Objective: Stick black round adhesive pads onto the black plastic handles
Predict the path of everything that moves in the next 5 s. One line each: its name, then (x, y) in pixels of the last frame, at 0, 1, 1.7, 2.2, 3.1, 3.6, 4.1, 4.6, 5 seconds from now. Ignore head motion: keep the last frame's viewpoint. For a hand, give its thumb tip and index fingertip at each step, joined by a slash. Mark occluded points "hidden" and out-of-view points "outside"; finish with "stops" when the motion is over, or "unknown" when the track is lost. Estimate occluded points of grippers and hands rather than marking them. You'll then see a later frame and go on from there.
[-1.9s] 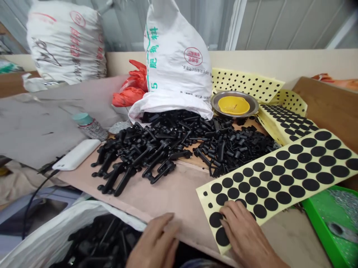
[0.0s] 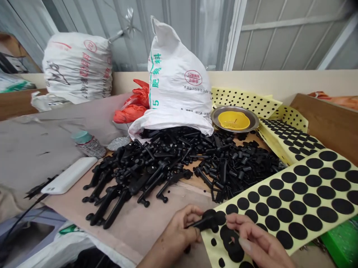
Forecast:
black plastic handle: (205, 222) (217, 236) (222, 238) (221, 240) (218, 242) (215, 247) (211, 253) (207, 256) (205, 260)
black round adhesive pad: (232, 240) (232, 240) (231, 242) (229, 243) (228, 244) (224, 247) (222, 252) (217, 255) (216, 257)
left hand: (199, 238)/(204, 218) (212, 247)/(226, 236) (217, 240)/(230, 235) (217, 236)/(231, 239) (220, 246)/(226, 242) (217, 251)/(224, 251) (214, 254)/(221, 249) (212, 265)/(220, 258) (213, 267)/(219, 264)
right hand: (240, 236)/(242, 248) (240, 236)/(243, 247) (238, 236)/(243, 248) (235, 238)/(242, 251) (234, 240)/(239, 252) (231, 244)/(232, 259) (227, 242)/(230, 258) (223, 250)/(226, 265) (221, 250)/(225, 264)

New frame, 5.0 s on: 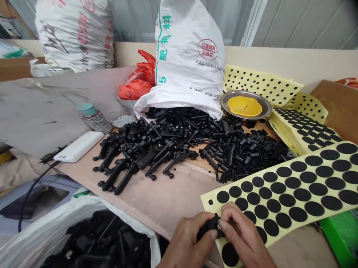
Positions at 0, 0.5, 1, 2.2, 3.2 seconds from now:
black round adhesive pad: (218, 226) (216, 226) (216, 217) (218, 223) (219, 224)
left hand: (216, 233)/(221, 231) (215, 233)/(219, 234) (208, 227)/(209, 210) (215, 228)/(219, 232) (216, 230)/(221, 228)
right hand: (224, 220)/(226, 232) (222, 220)/(224, 233) (224, 220)/(221, 209) (222, 215)/(223, 228) (223, 216)/(225, 229)

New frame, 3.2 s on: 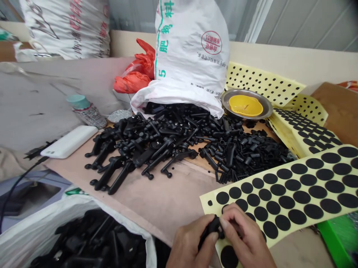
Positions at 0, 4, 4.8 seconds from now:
black plastic handle: (178, 158) (208, 221) (215, 235)
black round adhesive pad: hidden (244, 244) (229, 230)
left hand: (216, 234)/(222, 232) (214, 231)/(218, 215) (220, 221)/(229, 226)
right hand: (224, 219)/(225, 233) (258, 240)/(256, 250) (241, 226)/(244, 240)

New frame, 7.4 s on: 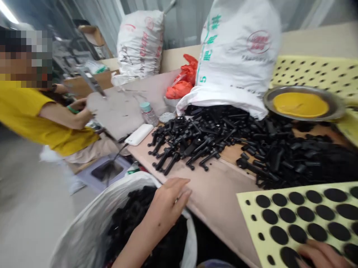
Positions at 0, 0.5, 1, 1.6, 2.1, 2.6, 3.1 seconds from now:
yellow sheet of black round pads: hidden hidden (357, 217) outside (356, 207) outside outside
black plastic handle: (209, 159) (217, 154) (227, 182) (264, 220) (264, 239) (266, 234) (275, 235)
black round adhesive pad: (291, 258) (291, 258) (291, 258) (292, 256) (291, 258) (298, 252) (307, 245)
left hand: (187, 187)/(190, 180) (213, 163)/(219, 155) (227, 187)/(231, 170) (265, 224)/(267, 215) (263, 233)/(259, 210) (264, 242)/(276, 239) (274, 234)/(282, 237)

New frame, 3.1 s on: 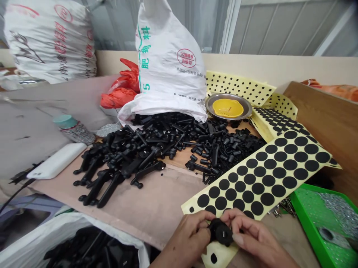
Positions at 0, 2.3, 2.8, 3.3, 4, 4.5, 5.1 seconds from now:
black plastic handle: (199, 168) (199, 168) (186, 177) (172, 187) (181, 194) (204, 214) (207, 221)
black round adhesive pad: hidden hidden hidden (216, 228) (215, 234) (223, 233) (218, 224)

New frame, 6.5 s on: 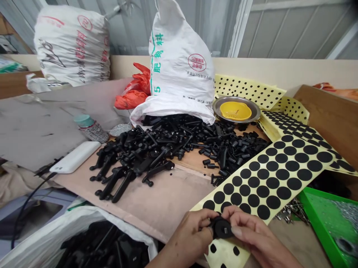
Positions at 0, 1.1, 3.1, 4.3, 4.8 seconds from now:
yellow sheet of black round pads: (263, 188) (263, 188) (254, 190) (257, 193) (258, 193)
black plastic handle: (215, 226) (207, 226) hidden hidden hidden
black plastic handle: hidden hidden (167, 166) (213, 218) (212, 217)
black round adhesive pad: (224, 229) (217, 226) hidden hidden hidden
black round adhesive pad: hidden hidden (244, 234) (241, 240) (240, 242)
left hand: (219, 231)/(224, 228) (212, 229)/(216, 229) (161, 174)/(166, 173) (205, 225)/(210, 223) (204, 223)/(210, 222)
right hand: (233, 228)/(235, 236) (224, 224)/(222, 236) (259, 239)/(247, 230) (251, 242)/(246, 246) (252, 249)/(246, 255)

